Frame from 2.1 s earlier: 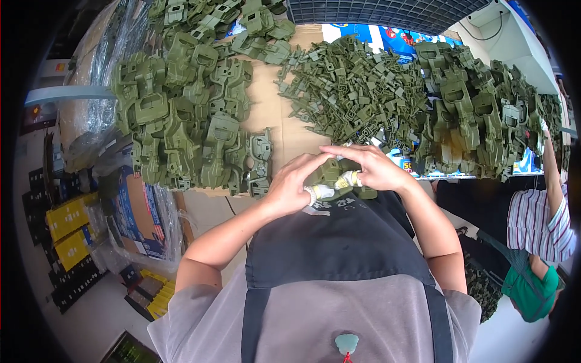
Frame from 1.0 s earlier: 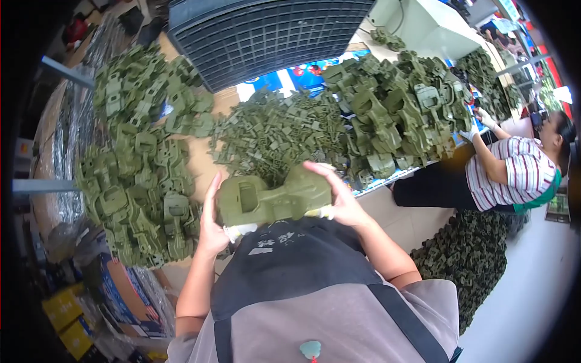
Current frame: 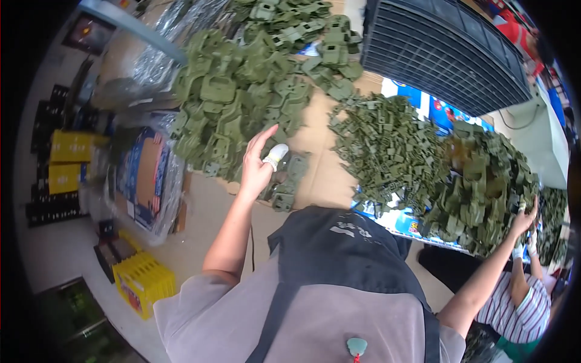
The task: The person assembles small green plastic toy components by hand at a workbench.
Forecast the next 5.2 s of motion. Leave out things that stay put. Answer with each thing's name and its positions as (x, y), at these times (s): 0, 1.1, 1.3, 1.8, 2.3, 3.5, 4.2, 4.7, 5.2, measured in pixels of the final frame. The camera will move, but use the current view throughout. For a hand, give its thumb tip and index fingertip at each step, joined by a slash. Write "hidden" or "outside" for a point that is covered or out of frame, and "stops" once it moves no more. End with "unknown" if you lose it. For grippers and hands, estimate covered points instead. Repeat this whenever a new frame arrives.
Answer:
green plastic toy vehicle body: (517, 193) (506, 226) (506, 226) hidden hidden hidden hidden hidden hidden
green plastic toy chassis: hidden hidden (273, 68) (354, 169) (320, 152) (340, 197) (342, 204) (317, 170) (345, 191)
green plastic toy top shell: hidden hidden (280, 66) (362, 165) (400, 130) (399, 136) stops
small green plastic fitting: hidden hidden hidden hidden hidden hidden hidden (431, 178) (378, 219)
left hand: (281, 151)/(276, 128) (199, 24)/(178, 18) (281, 50)/(254, 26) (348, 201)/(334, 147) (323, 176)/(307, 136) (354, 204)/(366, 183) (350, 221)/(363, 196) (320, 147)/(330, 154) (350, 168)/(358, 175)
right hand: (525, 201)/(535, 195) (411, 180)/(419, 163) (341, 166)/(385, 118) (356, 205)/(381, 167) (388, 156)/(413, 134) (386, 207)/(374, 192) (376, 211)/(370, 198) (420, 185)/(423, 182) (386, 227)/(382, 213)

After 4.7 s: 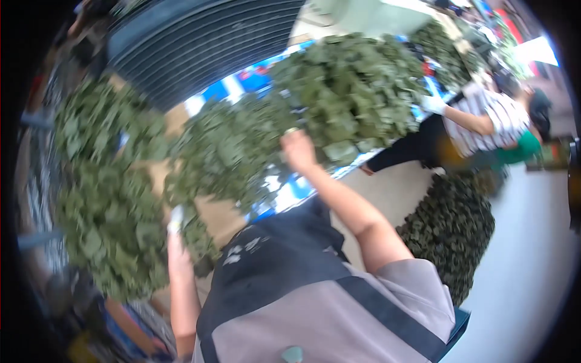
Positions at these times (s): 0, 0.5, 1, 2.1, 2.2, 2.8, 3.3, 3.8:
green plastic toy chassis: (191, 225) (227, 216) (226, 221) (227, 228) (224, 226) (200, 199) (197, 205) (213, 198)
green plastic toy top shell: (222, 137) (222, 137) (222, 137) (222, 137) (222, 137) (205, 155) (190, 202) (208, 195)
small green plastic fitting: (290, 132) (261, 217) (245, 242) (246, 245) (243, 244) hidden hidden hidden
left hand: (175, 210)/(190, 204) (211, 199)/(226, 194) (220, 202)/(223, 194) (221, 210)/(225, 202) (216, 208)/(222, 201) (196, 196)/(183, 182) (204, 199)/(181, 189) (182, 212)/(138, 209)
right hand: (288, 147)/(287, 143) (274, 216)/(259, 210) (265, 233)/(246, 236) (259, 238)/(247, 243) (254, 238)/(242, 239) (244, 179)/(234, 152) (235, 221)/(217, 191) (242, 205)/(234, 171)

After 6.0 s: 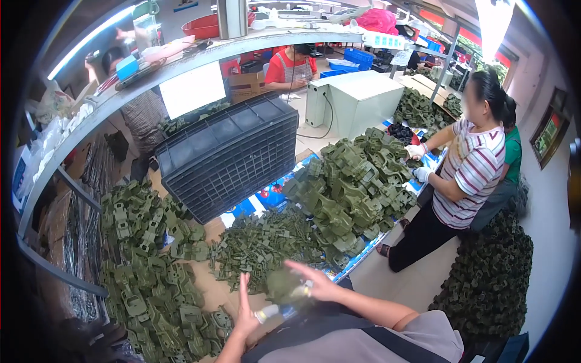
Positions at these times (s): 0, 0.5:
green plastic toy chassis: (286, 289) (307, 316)
green plastic toy top shell: (286, 284) (305, 311)
left hand: (276, 307)/(241, 275) (302, 321)/(299, 297)
right hand: (295, 290)/(287, 261) (316, 322)/(299, 291)

